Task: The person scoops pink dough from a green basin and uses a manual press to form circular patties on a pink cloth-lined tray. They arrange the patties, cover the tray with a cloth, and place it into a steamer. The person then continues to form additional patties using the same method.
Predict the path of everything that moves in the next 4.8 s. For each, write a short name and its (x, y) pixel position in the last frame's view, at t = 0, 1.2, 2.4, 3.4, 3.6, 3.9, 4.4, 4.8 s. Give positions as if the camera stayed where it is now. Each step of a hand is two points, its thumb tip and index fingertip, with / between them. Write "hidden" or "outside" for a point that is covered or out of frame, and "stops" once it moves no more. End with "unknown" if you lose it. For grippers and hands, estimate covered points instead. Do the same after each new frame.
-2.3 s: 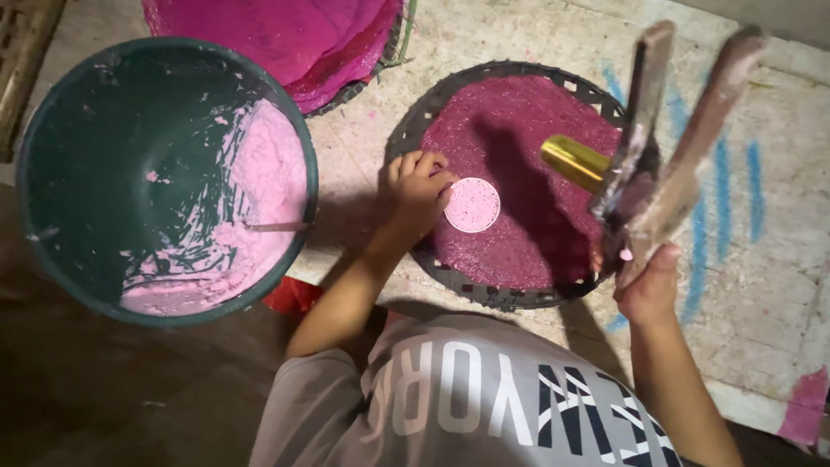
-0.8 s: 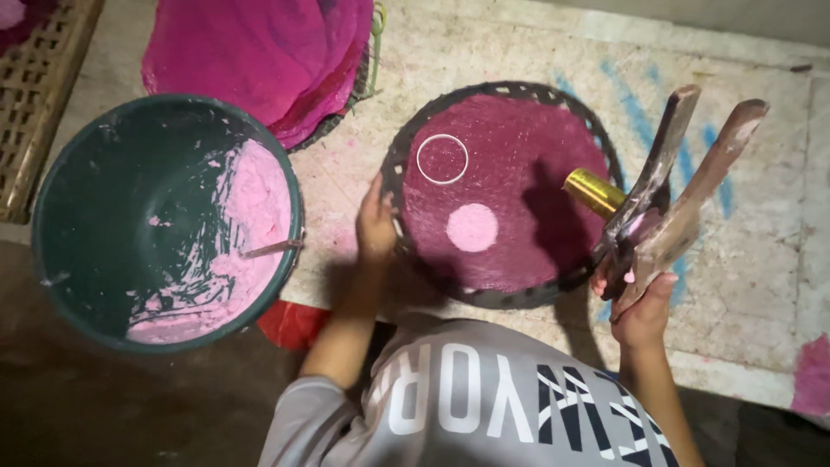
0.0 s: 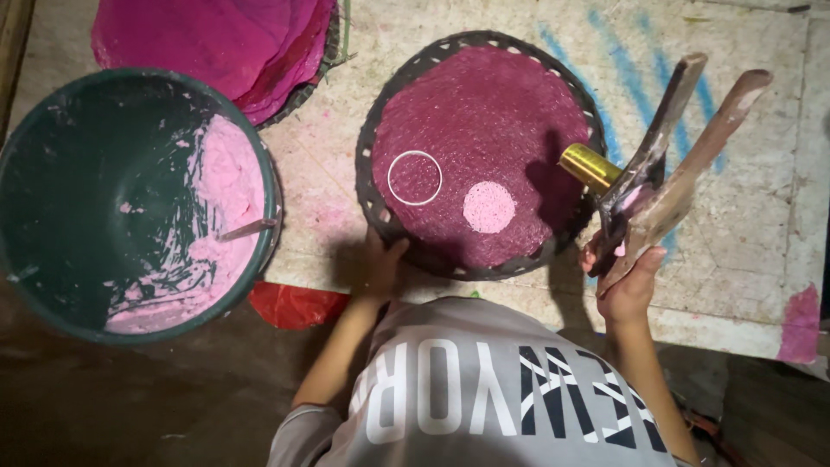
wooden dough press with brass cylinder: (638, 195) (618, 194) (407, 168) (435, 134) (374, 190) (311, 416) (62, 380) (35, 309)
wooden spatula: (249, 230) (249, 230) (249, 230) (249, 230) (249, 230) (249, 230) (249, 230) (230, 230)
left hand: (407, 242)/(386, 209) (417, 201)/(417, 193) (317, 130)/(332, 142) (362, 108)/(372, 126) (432, 225)/(429, 238) (318, 430)/(346, 388) (134, 387)/(155, 359) (79, 333)/(92, 323)
right hand: (670, 254)/(609, 230) (653, 252)/(590, 229) (442, 159)/(478, 187) (483, 133)/(518, 152) (459, 224)/(484, 178) (359, 442)/(342, 346) (145, 363)/(154, 332) (136, 241)/(112, 220)

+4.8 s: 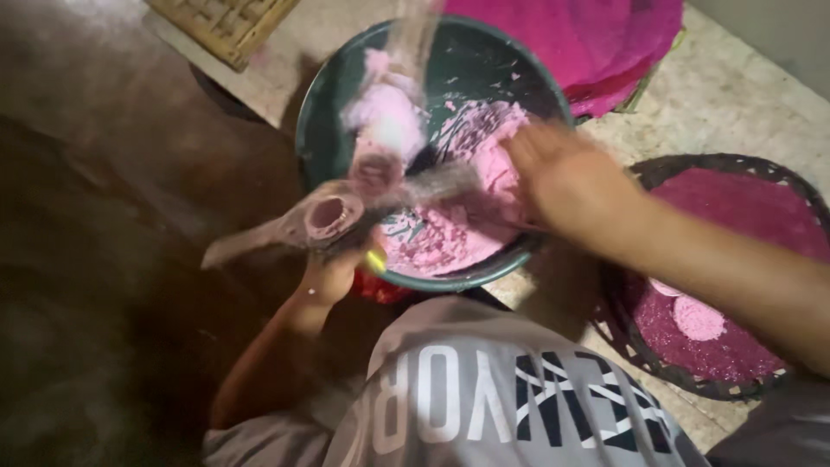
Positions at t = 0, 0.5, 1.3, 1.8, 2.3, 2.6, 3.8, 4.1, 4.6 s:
wooden dough press with brass cylinder: (353, 195) (371, 227) (363, 165) (437, 212) (427, 169) (400, 154) (359, 108) (347, 92) (574, 180)
wooden spatula: (513, 215) (487, 203) (530, 224) (492, 221) (490, 173) (508, 182) (467, 143) (431, 193) (469, 198)
left hand: (378, 239)/(385, 235) (387, 221)/(382, 206) (365, 179)/(347, 138) (435, 223)/(441, 195) (436, 191)/(433, 156) (417, 182)/(416, 147) (363, 105)/(321, 63) (354, 111)/(308, 78) (532, 251)/(529, 229)
right hand: (516, 194)/(518, 165) (525, 225)/(520, 213) (589, 243)/(557, 215) (522, 248)/(492, 214) (526, 191)/(498, 163) (560, 212)/(541, 186) (495, 181)/(478, 148) (473, 220)/(451, 185) (739, 183)/(667, 84)

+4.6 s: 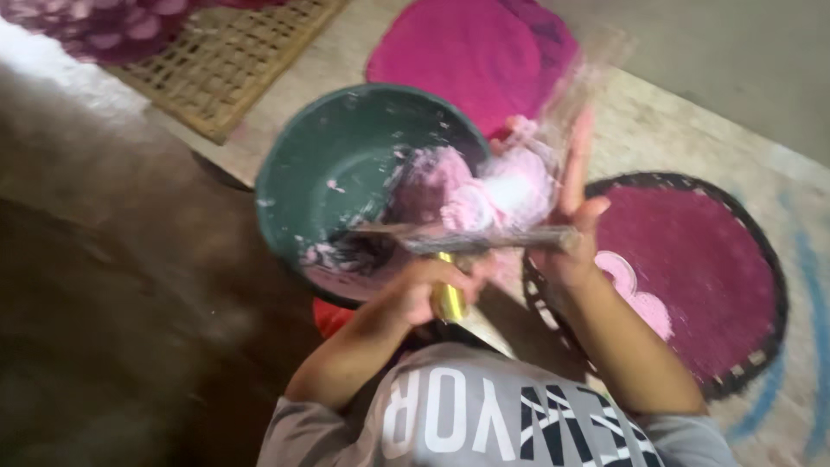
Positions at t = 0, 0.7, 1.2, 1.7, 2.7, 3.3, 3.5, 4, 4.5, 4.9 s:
wooden dough press with brass cylinder: (493, 214) (689, 343) (707, 293) (678, 251) (723, 250) outside outside outside outside (681, 290)
white ring mold: (613, 275) (613, 275) (613, 275) (613, 275) (624, 273) (630, 278) (627, 277) (632, 231) (621, 258) (619, 259)
wooden spatula: (421, 240) (461, 239) stops
left hand: (478, 282)/(476, 262) (691, 380)/(696, 345) (687, 210)/(751, 178) (603, 176)/(618, 178) (599, 271)/(608, 242) (625, 307)/(636, 240) (631, 306)/(633, 233) (580, 222)/(578, 187) (609, 282)/(611, 274) (632, 205)/(665, 196)
right hand: (594, 201)/(541, 130) (764, 369)/(784, 319) (813, 322)/(725, 343) (737, 279)/(711, 332) (783, 296)/(707, 306) outside/(784, 343) outside/(789, 359) outside/(792, 374) outside/(766, 346) (765, 331)/(686, 336)

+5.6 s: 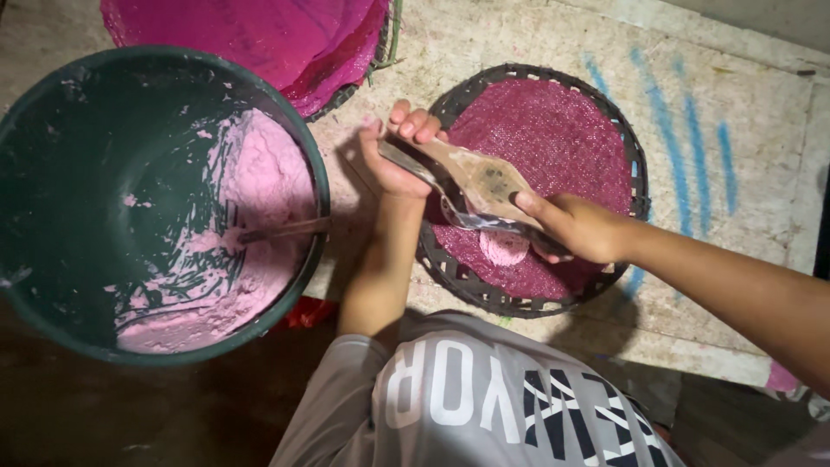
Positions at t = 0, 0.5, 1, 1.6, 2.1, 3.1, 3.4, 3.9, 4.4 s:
wooden dough press with brass cylinder: (477, 184) (472, 164) (486, 171) (471, 156) (629, 185) (672, 227) (662, 227) (530, 190) (486, 159)
white ring mold: (462, 208) (462, 208) (462, 208) (462, 208) (473, 209) (486, 167) (488, 180) (484, 190) (484, 190)
left hand: (374, 123)/(395, 124) (385, 100)/(403, 104) (395, 108)/(415, 110) (383, 81)/(420, 80) (469, 242)/(466, 165) (462, 202)/(469, 187) (473, 207)/(477, 204) (476, 140)/(482, 110) (387, 87)/(401, 109)
right hand: (521, 193)/(549, 253) (518, 186)/(537, 216) (528, 185)/(553, 232) (520, 185)/(520, 206) (654, 250)/(594, 226) (695, 283)/(627, 256) (683, 280)/(611, 257) (594, 215)/(564, 249) (529, 170)/(542, 199)

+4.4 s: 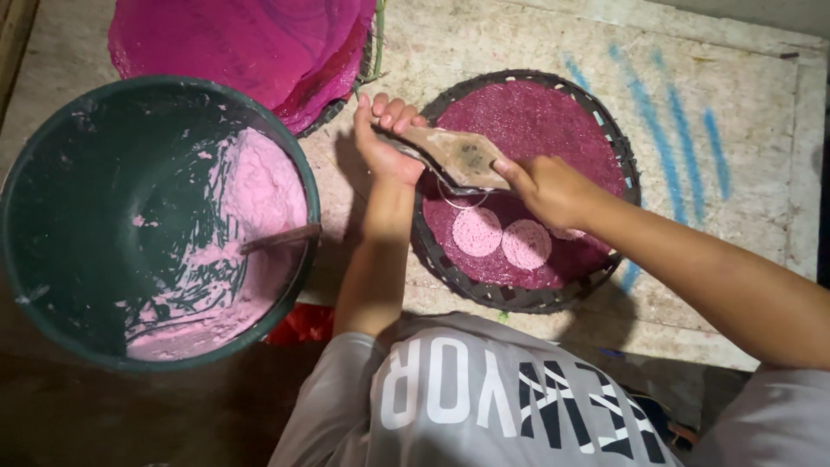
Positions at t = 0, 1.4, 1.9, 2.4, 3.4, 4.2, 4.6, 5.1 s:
wooden dough press with brass cylinder: (460, 158) (515, 127) (341, 456) (57, 459) (29, 258) (69, 233) outside outside
wooden spatula: (280, 239) (280, 239) (280, 239) (280, 239) (219, 244) (45, 218) (148, 219) (169, 231)
left hand: (361, 98)/(377, 117) (475, 175)/(470, 132) (350, 452)/(375, 414) outside (45, 277)/outside (90, 244)/(53, 225) (51, 256)/(36, 245) (40, 263)/(18, 250)
right hand: (501, 164)/(520, 192) (573, 167)/(582, 168) outside/(382, 400) (234, 427)/(239, 375) (253, 255)/(239, 243) (168, 260)/(63, 232) (206, 257)/(185, 253) (222, 251)/(219, 253)

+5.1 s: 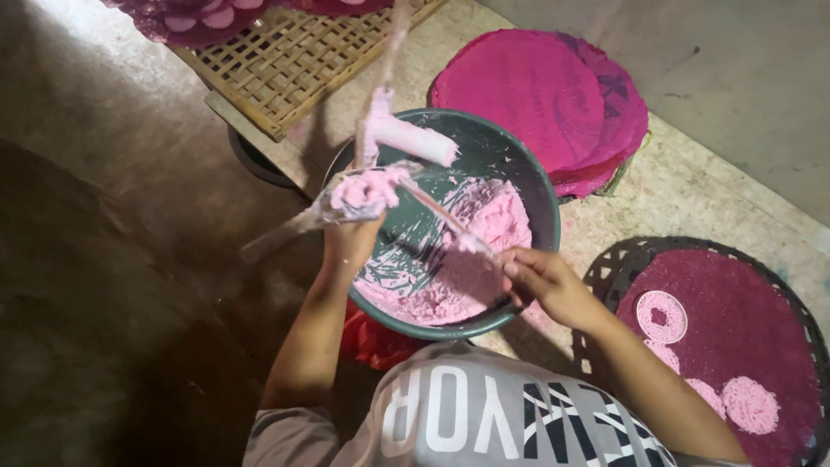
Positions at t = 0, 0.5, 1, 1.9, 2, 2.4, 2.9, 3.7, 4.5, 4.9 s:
wooden dough press with brass cylinder: (370, 169) (379, 172) (390, 173) (393, 195) (328, 167) (469, 239) (621, 351) (802, 358) (745, 287) (749, 301)
wooden spatula: (456, 227) (454, 248) (461, 233) (476, 233) (497, 252) (511, 263) (526, 274) stops
left hand: (382, 201)/(374, 185) (395, 191)/(367, 152) (395, 189)/(374, 154) (410, 229)/(412, 191) (389, 223)/(384, 184) (447, 295)/(455, 264) (576, 367)/(594, 338) (758, 309)/(826, 277) (685, 196)/(701, 215) (653, 245)/(661, 249)
right hand: (507, 265)/(495, 264) (492, 274)/(477, 242) (495, 268)/(480, 238) (524, 274)/(503, 243) (538, 277)/(528, 261) (562, 259)/(547, 192) (776, 378)/(747, 299) outside/(774, 426) (788, 327)/(775, 376) (813, 339)/(764, 377)

